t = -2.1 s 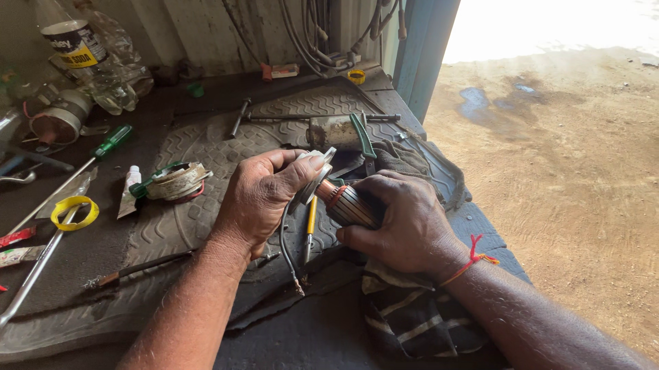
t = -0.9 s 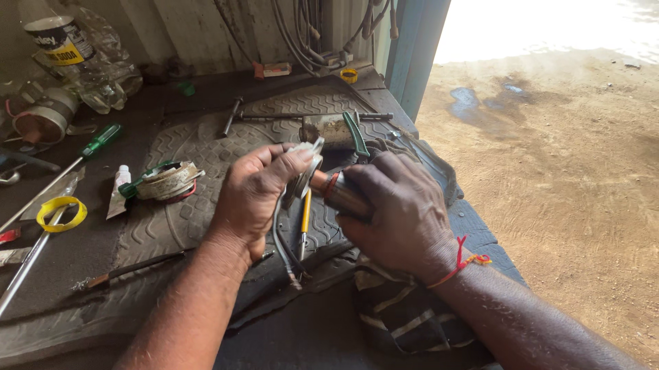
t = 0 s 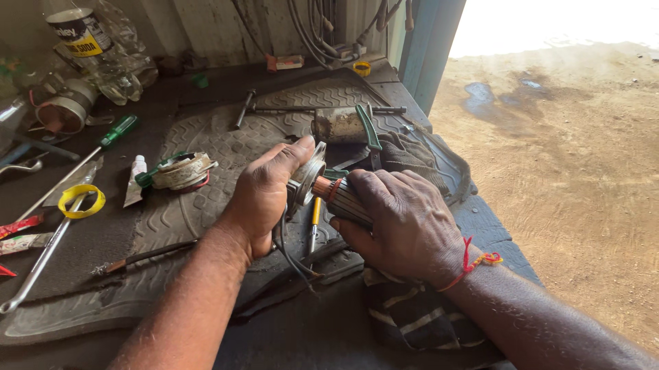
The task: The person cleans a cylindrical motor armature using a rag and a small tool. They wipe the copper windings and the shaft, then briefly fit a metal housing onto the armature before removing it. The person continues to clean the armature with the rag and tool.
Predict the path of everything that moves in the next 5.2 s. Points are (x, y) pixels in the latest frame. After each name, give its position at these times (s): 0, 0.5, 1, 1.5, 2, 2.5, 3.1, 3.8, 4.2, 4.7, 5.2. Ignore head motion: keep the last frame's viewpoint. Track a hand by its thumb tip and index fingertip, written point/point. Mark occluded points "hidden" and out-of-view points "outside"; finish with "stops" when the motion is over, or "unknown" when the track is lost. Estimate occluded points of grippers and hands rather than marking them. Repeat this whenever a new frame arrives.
cylindrical motor armature with copper end: (346, 198) (352, 201) (353, 196) (347, 190) (364, 171) (362, 177) (360, 181) (356, 194) (347, 193) (353, 185) (355, 185)
grey metal housing with black cable: (307, 177) (314, 177) (314, 172) (300, 164) (240, 146) (305, 174) stops
beige metal end cap with red wire: (183, 172) (183, 172) (183, 172) (183, 172) hidden hidden (164, 155) (223, 129) (305, 158) (313, 149) (313, 150)
left hand: (303, 140)/(320, 155) (312, 145)/(326, 159) (310, 138)/(326, 150) (323, 152)/(324, 159) (259, 149)/(251, 140) (240, 140)/(192, 117) (182, 140)/(153, 144) (185, 88)/(218, 107) (299, 120)/(307, 140) (315, 125)/(312, 135) (320, 124)/(316, 135)
right hand: (340, 228)/(353, 176) (340, 222)/(357, 187) (339, 221)/(356, 176) (331, 215)/(356, 180) (349, 194)/(371, 166) (351, 198)/(378, 169) (346, 205)/(369, 170) (339, 224)/(357, 173) (329, 221)/(349, 174) (336, 210)/(361, 169) (338, 211)/(363, 169)

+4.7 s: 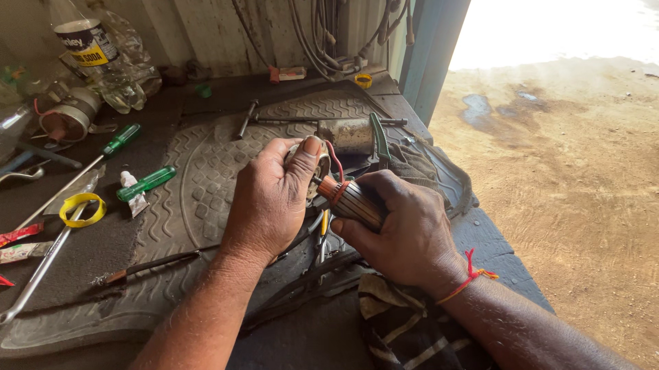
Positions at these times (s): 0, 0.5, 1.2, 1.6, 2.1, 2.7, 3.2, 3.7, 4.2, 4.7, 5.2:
cylindrical motor armature with copper end: (352, 201) (354, 202) (373, 182) (379, 173) (355, 198) (353, 200) (356, 200) (354, 200) (356, 204) (362, 202) (363, 204)
beige metal end cap with red wire: (313, 164) (313, 166) (298, 173) (327, 201) (260, 156) (311, 171) (310, 172) (312, 174) (313, 167) (325, 166) (330, 169)
left hand: (316, 142)/(313, 150) (321, 141)/(316, 150) (311, 153)/(309, 155) (330, 185)/(335, 188) (244, 121)/(264, 145) (312, 146)/(319, 156) (313, 144)/(317, 154) (312, 143)/(317, 158) (330, 153)/(324, 159) (337, 160)/(326, 150) (327, 157)/(327, 152)
right hand: (335, 227)/(361, 186) (337, 227)/(363, 185) (357, 207)/(386, 172) (360, 195)/(392, 167) (343, 225)/(366, 185) (335, 229)/(360, 180) (338, 227)/(362, 180) (335, 227)/(361, 179) (338, 231)/(361, 188) (341, 225)/(360, 191) (345, 225)/(366, 194)

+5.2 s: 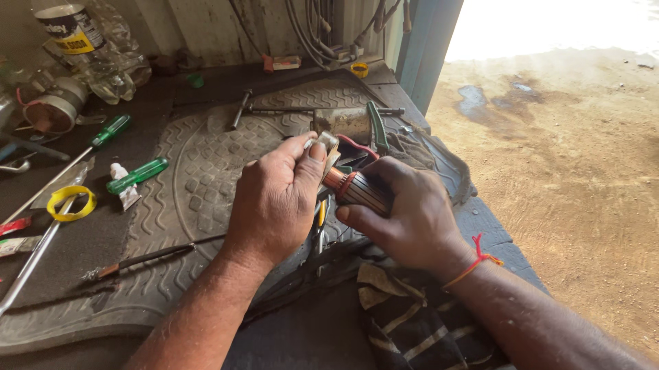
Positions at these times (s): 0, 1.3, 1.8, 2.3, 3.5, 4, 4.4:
cylindrical motor armature with copper end: (359, 191) (349, 206) (363, 177) (368, 178) (348, 211) (356, 192) (359, 195)
beige metal end cap with red wire: (324, 155) (310, 184) (126, 158) hidden (195, 175) stops
left hand: (321, 142)/(322, 138) (314, 132)/(333, 157) (109, 100)/(135, 108) (233, 138)/(215, 130) (325, 199)/(325, 182) (327, 181)/(320, 171) (340, 180)/(337, 177)
right hand: (341, 212)/(362, 181) (332, 231)/(350, 194) (351, 197)/(372, 186) (353, 208)/(372, 156) (351, 232)/(334, 199) (338, 227)/(359, 175) (339, 227)/(360, 171)

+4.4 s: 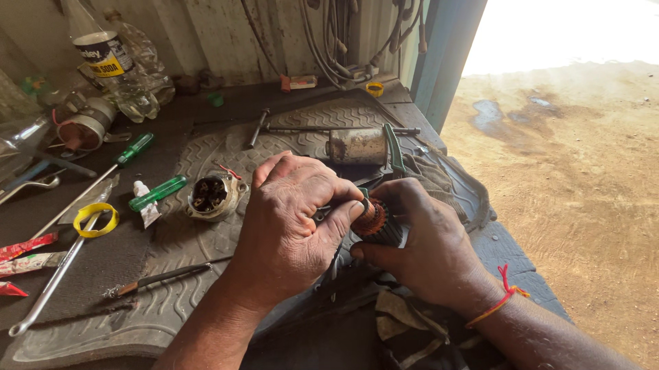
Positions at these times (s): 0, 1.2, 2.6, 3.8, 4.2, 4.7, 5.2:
cylindrical motor armature with copper end: (377, 221) (387, 206) (371, 210) (376, 195) (388, 205) (417, 225) (457, 266)
dark striped rag: (427, 331) (427, 331) (427, 331) (427, 331) (427, 331) (507, 310) outside
left hand: (358, 207)/(355, 204) (373, 213)/(375, 190) (367, 188)/(365, 186) (410, 216)/(379, 193) (420, 228)/(389, 204) (443, 251)/(417, 222) (476, 289)/(462, 249)
right hand: (355, 251)/(376, 194) (368, 242)/(380, 194) (351, 249)/(371, 195) (373, 228)/(390, 192) (454, 236)/(462, 221) (552, 296)/(530, 293) (628, 274)/(631, 250)

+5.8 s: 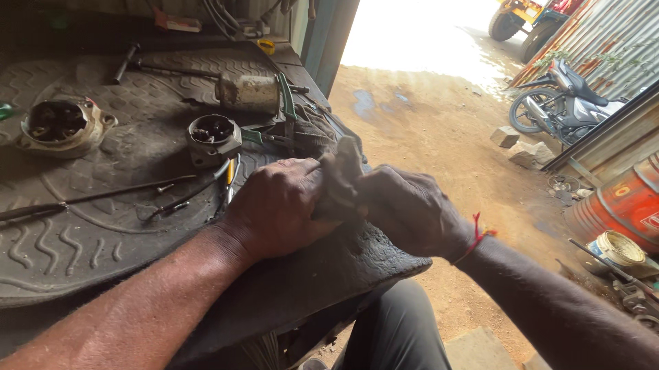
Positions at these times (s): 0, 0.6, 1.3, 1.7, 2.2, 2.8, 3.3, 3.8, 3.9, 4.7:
cylindrical motor armature with copper end: (321, 200) (335, 200) (337, 199) (338, 198) (337, 203) (341, 200) (338, 201) (340, 200) (340, 201) (339, 195)
dark striped rag: (345, 183) (357, 194) (373, 208) (368, 202) (366, 205) (386, 219) (371, 206) (388, 223) (386, 219) (383, 217)
left hand: (344, 221)/(331, 184) (349, 222)/(336, 180) (339, 228)/(341, 181) (344, 229)/(345, 179) (338, 228)/(343, 180) (343, 228)/(345, 179) (343, 229)/(344, 178) (350, 219)/(344, 175) stops
right hand: (364, 207)/(362, 189) (368, 182)/(366, 191) (390, 204)/(395, 184) (369, 214)/(372, 202) (370, 218)/(369, 206) (377, 199)/(372, 195) (365, 214)/(370, 205) (373, 194)/(370, 191) (372, 194)/(369, 192) (369, 190)/(363, 185)

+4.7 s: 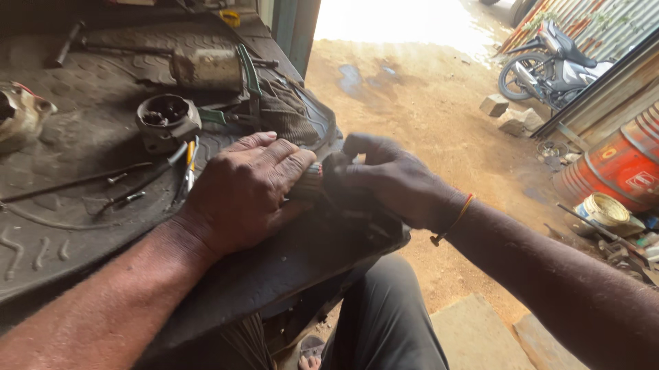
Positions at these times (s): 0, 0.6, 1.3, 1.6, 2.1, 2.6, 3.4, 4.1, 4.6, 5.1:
cylindrical motor armature with copper end: (308, 179) (303, 182) (304, 183) (306, 183) (307, 182) (300, 167) (241, 140) (248, 153) (251, 153) (252, 148)
dark striped rag: (352, 200) (325, 176) (327, 182) (350, 202) (334, 179) (373, 163) (270, 152) (274, 158) (278, 157) (324, 178)
left hand: (314, 204)/(310, 154) (316, 210)/(308, 157) (313, 208)/(308, 157) (315, 208)/(308, 155) (316, 208)/(312, 154) (320, 187)/(304, 143) (236, 108)/(275, 123) (241, 110)/(285, 117) (240, 110)/(283, 119) (235, 107)/(266, 133)
right hand: (339, 172)/(334, 168) (334, 193)/(343, 186) (336, 203)/(339, 195) (340, 173)/(338, 176) (339, 199)/(341, 185) (398, 115)/(376, 119) (268, 160)/(260, 152) (263, 157)/(265, 124) (272, 143)/(267, 120) (342, 164)/(329, 148)

